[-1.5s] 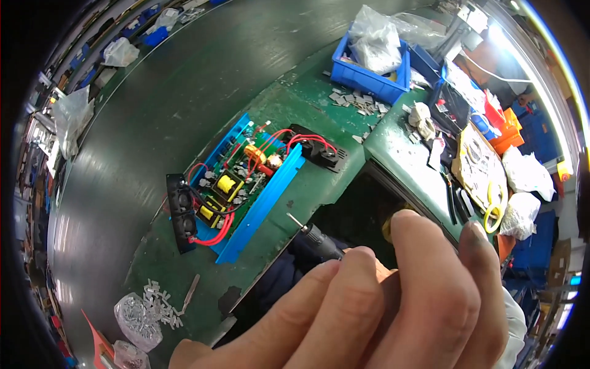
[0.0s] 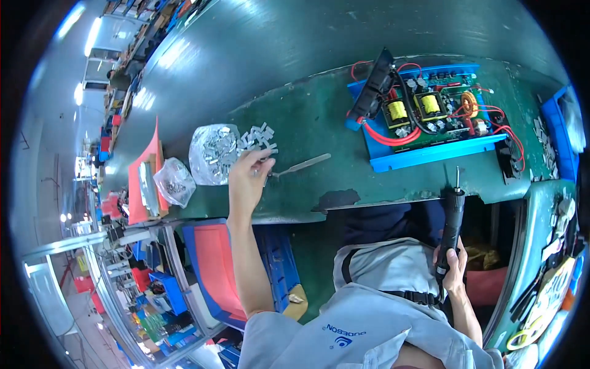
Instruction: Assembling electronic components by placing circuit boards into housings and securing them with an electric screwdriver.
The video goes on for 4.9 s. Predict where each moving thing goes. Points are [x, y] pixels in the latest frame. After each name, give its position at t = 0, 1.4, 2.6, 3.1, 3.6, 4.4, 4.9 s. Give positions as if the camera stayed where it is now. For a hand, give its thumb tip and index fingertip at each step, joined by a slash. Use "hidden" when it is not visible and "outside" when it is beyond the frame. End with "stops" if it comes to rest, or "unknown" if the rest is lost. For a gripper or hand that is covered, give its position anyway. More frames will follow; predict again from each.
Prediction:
blue housing with circuit board: [431, 115] [431, 115] [440, 114] [443, 116] [444, 113] [439, 115] [438, 117]
black electric screwdriver: [452, 229] [438, 217] [425, 224] [424, 224] [425, 225] [427, 225] [430, 220]
small metal clip: [271, 153] [419, 145] hidden hidden hidden hidden hidden
left hand: [268, 159]/[265, 150] [407, 146]/[408, 137] [411, 145]/[411, 137] [407, 144]/[406, 136] [407, 146]/[404, 135] [407, 172]/[404, 149] [404, 171]/[409, 152]
right hand: [448, 249]/[439, 234] [445, 241]/[431, 231] [440, 241]/[402, 250] [438, 241]/[398, 250] [438, 238]/[391, 254] [447, 238]/[395, 252] [449, 241]/[407, 255]

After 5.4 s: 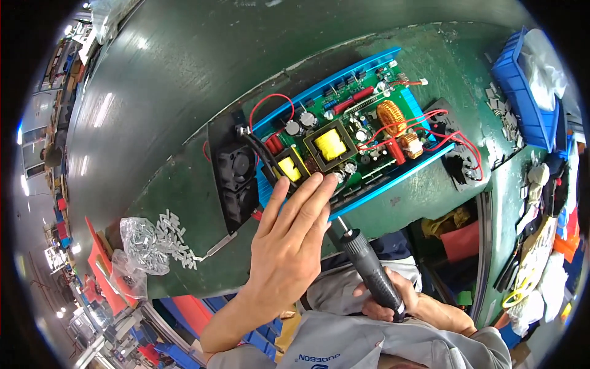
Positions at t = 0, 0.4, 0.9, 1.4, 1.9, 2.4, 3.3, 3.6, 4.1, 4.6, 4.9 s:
blue housing with circuit board: [348, 137] [369, 168] [341, 136] [363, 129] [373, 136] [373, 136] [371, 152] [412, 189] [380, 175] [401, 198] [401, 198]
black electric screwdriver: [371, 270] [413, 258] [457, 229] [493, 145] [497, 115] stops
black fan end panel: [234, 171] [245, 177] [253, 182] [447, 165] [456, 158] [475, 121] [458, 92] [466, 96] [465, 81] [461, 112] [466, 104]
black socket end panel: [456, 143] [456, 143] [456, 143] [233, 63] [251, 83] [207, 85] [228, 162] stops
left hand: [320, 227]/[322, 207] [317, 169]/[319, 150] [336, 70]/[300, 83] [310, 154]/[341, 181] [215, 109]/[198, 101] [218, 101]/[204, 86] [362, 208]/[339, 216] [410, 145]/[449, 116] [436, 93]/[459, 61] [442, 99]/[468, 85] [386, 137]/[391, 107]
right hand: [389, 264]/[347, 294] [432, 278]/[400, 266] [454, 258]/[443, 223] [496, 177]/[507, 152] [470, 173]/[468, 144] [483, 124]/[484, 89] [491, 146]/[464, 90] [458, 180]/[473, 83] [452, 132]/[446, 120] [446, 171]/[455, 154] [478, 140]/[497, 115]

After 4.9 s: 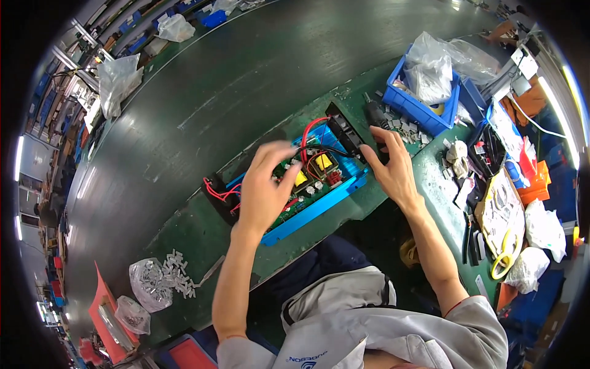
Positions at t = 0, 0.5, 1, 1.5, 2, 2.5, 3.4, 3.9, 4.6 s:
blue housing with circuit board: [302, 184] [293, 188] [293, 189] [283, 195] [286, 195] [308, 184] [317, 170] [289, 188] [287, 196]
black fan end panel: [346, 132] [351, 135] [355, 140] [335, 140] [336, 135] [344, 133] [345, 132] [315, 145] [315, 145]
left hand: [293, 167]/[289, 151] [270, 243]/[258, 237] [270, 246]/[259, 242] [256, 257]/[249, 251] [260, 262]/[251, 255] [226, 276]/[215, 268] [247, 271]/[239, 265] [268, 249]/[256, 242] [265, 251]/[259, 248]
right hand: [363, 149]/[372, 127] [356, 156]/[362, 131] [370, 171]/[379, 150] [347, 193]/[366, 153] [359, 183]/[370, 154] [373, 169]/[380, 150] [375, 162]/[382, 147] [363, 188]/[357, 180] [353, 190]/[348, 182]

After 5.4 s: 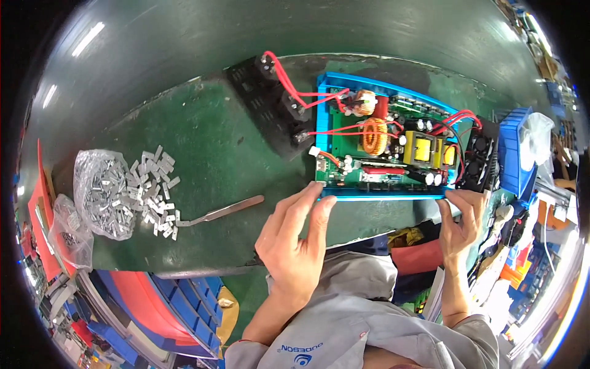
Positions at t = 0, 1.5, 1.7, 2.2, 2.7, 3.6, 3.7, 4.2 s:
blue housing with circuit board: [387, 140] [398, 113] [373, 119] [395, 162] [414, 162] [414, 161] [412, 162] [406, 153]
black fan end panel: [479, 157] [452, 211] [310, 191] [323, 201] [396, 175] [397, 186] [394, 188] [359, 190]
black socket end panel: [272, 104] [415, 23] [445, 59] [462, 157] [461, 173] [457, 167] [458, 169] [465, 149]
left hand: [323, 202]/[314, 189] [377, 65]/[366, 44] [370, 61]/[380, 40] [408, 117]/[417, 106] [415, 122]/[416, 111] [419, 119]/[416, 110] [418, 119]/[416, 109] [416, 100]/[418, 90]
right hand: [440, 200]/[448, 193] [464, 195]/[458, 180] [410, 234]/[403, 216] [460, 192]/[466, 187] [459, 176]/[478, 162] [460, 172]/[475, 158] [457, 178]/[475, 163] [485, 169]/[499, 161]

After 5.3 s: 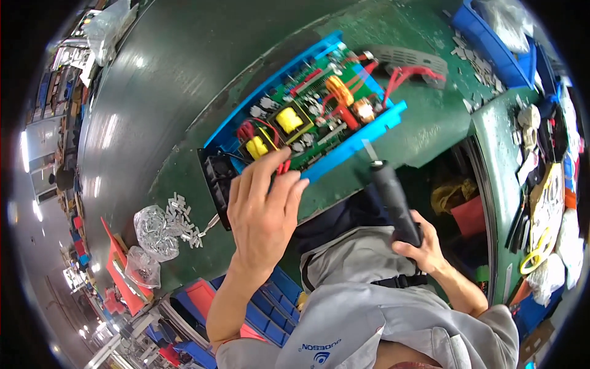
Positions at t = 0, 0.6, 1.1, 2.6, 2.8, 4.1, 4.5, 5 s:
blue housing with circuit board: [304, 113] [319, 106] [323, 105] [320, 111] [318, 111] [313, 112] [319, 113] [311, 113]
black electric screwdriver: [395, 203] [355, 202] [352, 197] [347, 208] [344, 207] [336, 216] [343, 221] [330, 221]
black fan end panel: [218, 184] [241, 183] [243, 178] [233, 170] [232, 170] [225, 166] hidden hidden
left hand: [297, 185]/[292, 175] [321, 144]/[315, 129] [320, 140]/[313, 126] [303, 158]/[295, 140] [304, 155]/[297, 137] [289, 171]/[283, 151] [288, 175]/[284, 157] [275, 189]/[259, 183]
right hand: [390, 248]/[394, 217] [374, 242]/[380, 208] [376, 240]/[377, 207] [395, 213]/[369, 212] [394, 210]/[365, 213] [381, 220]/[357, 220] [387, 224]/[360, 223] [372, 231]/[358, 224]

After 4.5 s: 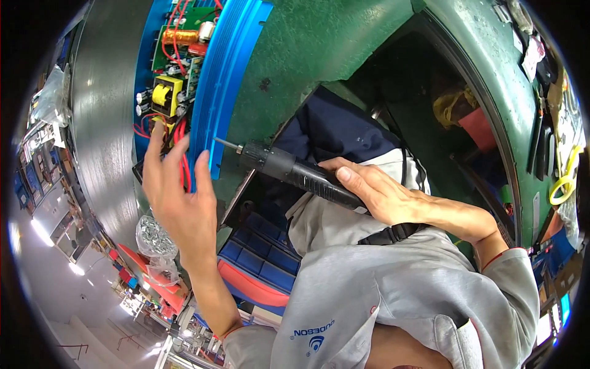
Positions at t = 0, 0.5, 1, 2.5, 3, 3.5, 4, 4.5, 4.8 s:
blue housing with circuit board: [194, 81] [190, 84] [191, 86] [192, 98] [211, 95] [205, 94] [210, 94] [224, 95] [225, 103]
black electric screwdriver: [300, 173] [282, 179] [280, 181] [400, 101] [423, 73] [412, 5] outside outside outside
black fan end panel: hidden hidden hidden [139, 186] [155, 201] [129, 176] [144, 196] [168, 202] [163, 205]
left hand: [195, 157]/[181, 143] [196, 173]/[178, 175] [196, 172]/[180, 175] [190, 189]/[173, 180] [170, 21]/[183, 17] [167, 15]/[180, 18] [173, 13]/[183, 18] [193, 13]/[198, 16] [204, 22]/[208, 16]
right hand: [336, 168]/[316, 171] [318, 183]/[310, 174] [318, 176]/[307, 176] [396, 155]/[397, 126] [413, 123]/[427, 89] [425, 59]/[441, 14] [460, 50]/[421, 40] [488, 50]/[437, 32] unknown

